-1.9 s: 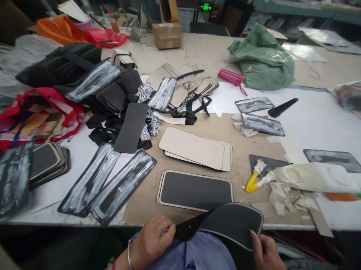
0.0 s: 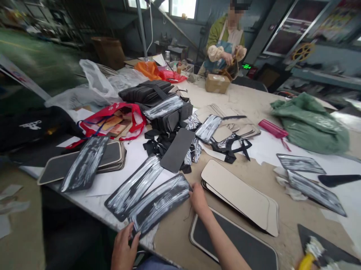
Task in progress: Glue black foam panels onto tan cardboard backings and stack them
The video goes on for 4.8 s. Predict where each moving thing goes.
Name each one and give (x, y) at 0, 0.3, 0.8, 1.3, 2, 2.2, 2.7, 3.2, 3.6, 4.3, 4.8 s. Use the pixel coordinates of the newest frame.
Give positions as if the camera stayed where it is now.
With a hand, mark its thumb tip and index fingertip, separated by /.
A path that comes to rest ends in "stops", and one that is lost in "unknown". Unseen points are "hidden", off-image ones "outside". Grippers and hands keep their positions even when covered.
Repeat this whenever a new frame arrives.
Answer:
glue-coated black foam panel: (161, 204) (160, 208) (169, 217) (185, 218) (150, 212) (154, 199) (218, 206) (242, 193) (240, 192) stops
right hand: (192, 192)/(190, 189) (194, 194)/(194, 196) (191, 213)/(189, 213) (200, 219)/(195, 219) (182, 204)/(175, 199) (185, 206)/(177, 202) (265, 212)/(260, 216) (274, 204)/(276, 206) (272, 203)/(273, 204) (270, 204)/(271, 204) (270, 204)/(270, 202)

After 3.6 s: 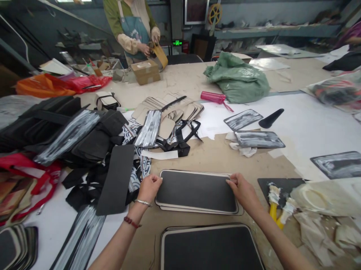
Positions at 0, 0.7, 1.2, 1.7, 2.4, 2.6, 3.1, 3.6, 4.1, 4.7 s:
glue-coated black foam panel: (196, 191) (196, 191) (196, 190) (197, 191) (198, 190) (198, 191) (195, 192) (196, 192) (200, 199) outside
tan cardboard backing: (196, 192) (196, 192) (196, 192) (196, 192) (196, 192) (196, 192) (195, 192) (196, 193) (200, 200) outside
left hand: (162, 178)/(160, 184) (161, 179)/(158, 182) (163, 180)/(160, 181) (165, 180)/(160, 181) (166, 179)/(160, 182) (166, 184)/(161, 186) (165, 186)/(159, 189) (165, 185)/(159, 188) (159, 189)/(152, 192) (165, 261)/(157, 266)
right hand: (230, 181)/(231, 180) (229, 181)/(231, 180) (230, 180)/(230, 178) (230, 180)/(229, 176) (241, 187)/(238, 188) (238, 194)/(237, 196) (233, 191)/(238, 201) (232, 192)/(241, 201) (237, 199)/(244, 208) (260, 269)/outside

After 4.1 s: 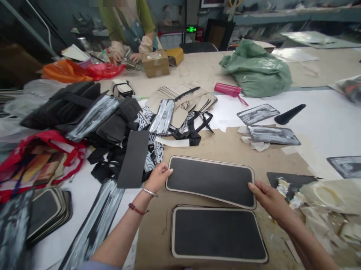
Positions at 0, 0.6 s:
glue-coated black foam panel: (211, 181) (219, 241)
tan cardboard backing: (211, 182) (219, 242)
left hand: (174, 170)/(167, 172) (177, 228)/(170, 232)
right hand: (247, 184)/(251, 193) (262, 244)/(261, 250)

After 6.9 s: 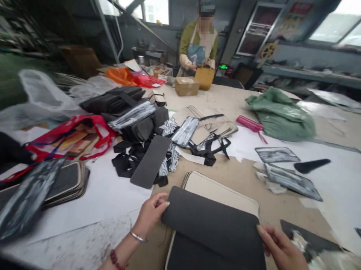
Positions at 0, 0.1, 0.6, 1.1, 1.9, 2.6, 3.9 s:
glue-coated black foam panel: (213, 227) (220, 213) (225, 199) (224, 200) (223, 201) (224, 201) (228, 203)
tan cardboard backing: (222, 195) (222, 195) (222, 195) (222, 195) (222, 195) (222, 195) (229, 203)
left hand: (167, 201)/(168, 195) (181, 192)/(180, 187) (191, 184)/(189, 180) (191, 185)/(189, 181) (191, 186)/(188, 182) (191, 186)/(188, 183) (195, 187)/(195, 187)
right hand: (260, 230)/(261, 239) (261, 219)/(259, 224) (258, 210)/(259, 211) (256, 212)/(256, 210) (255, 212)/(255, 210) (255, 213)/(255, 210) (252, 212)/(256, 212)

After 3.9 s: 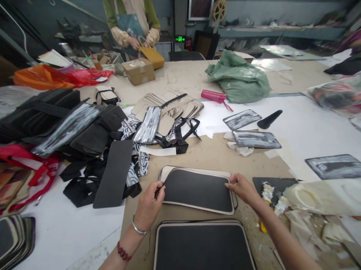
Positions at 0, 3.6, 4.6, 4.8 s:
glue-coated black foam panel: (197, 191) (199, 252) stops
tan cardboard backing: (197, 191) (199, 252) stops
glue-coated black foam panel with white flecks: hidden outside (196, 184) (192, 184)
right hand: (227, 184)/(230, 182) (204, 210)/(208, 214) (231, 186)/(232, 182) (231, 187)/(232, 182)

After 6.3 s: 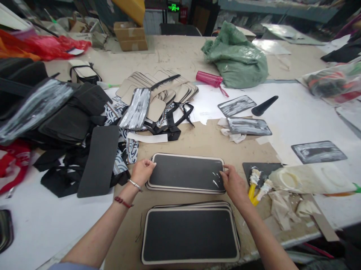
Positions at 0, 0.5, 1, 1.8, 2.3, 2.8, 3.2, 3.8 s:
glue-coated black foam panel with white flecks: (187, 173) (186, 172) (189, 174) (187, 173) (188, 173) (190, 173) (188, 173) (193, 181)
tan cardboard backing: (187, 173) (187, 173) (187, 173) (187, 173) (189, 172) (188, 172) (187, 172) (196, 183)
left hand: (155, 163)/(153, 168) (155, 163)/(153, 168) (155, 163)/(153, 168) (154, 164)/(152, 162) (154, 163)/(153, 157) (153, 163)/(154, 162) (160, 165)/(159, 162) (158, 191)/(164, 180)
right hand: (222, 172)/(223, 167) (222, 171)/(223, 167) (222, 171)/(223, 167) (225, 171)/(227, 168) (222, 165)/(220, 159) (220, 166)/(219, 159) (221, 166)/(221, 160) (226, 172)/(227, 173)

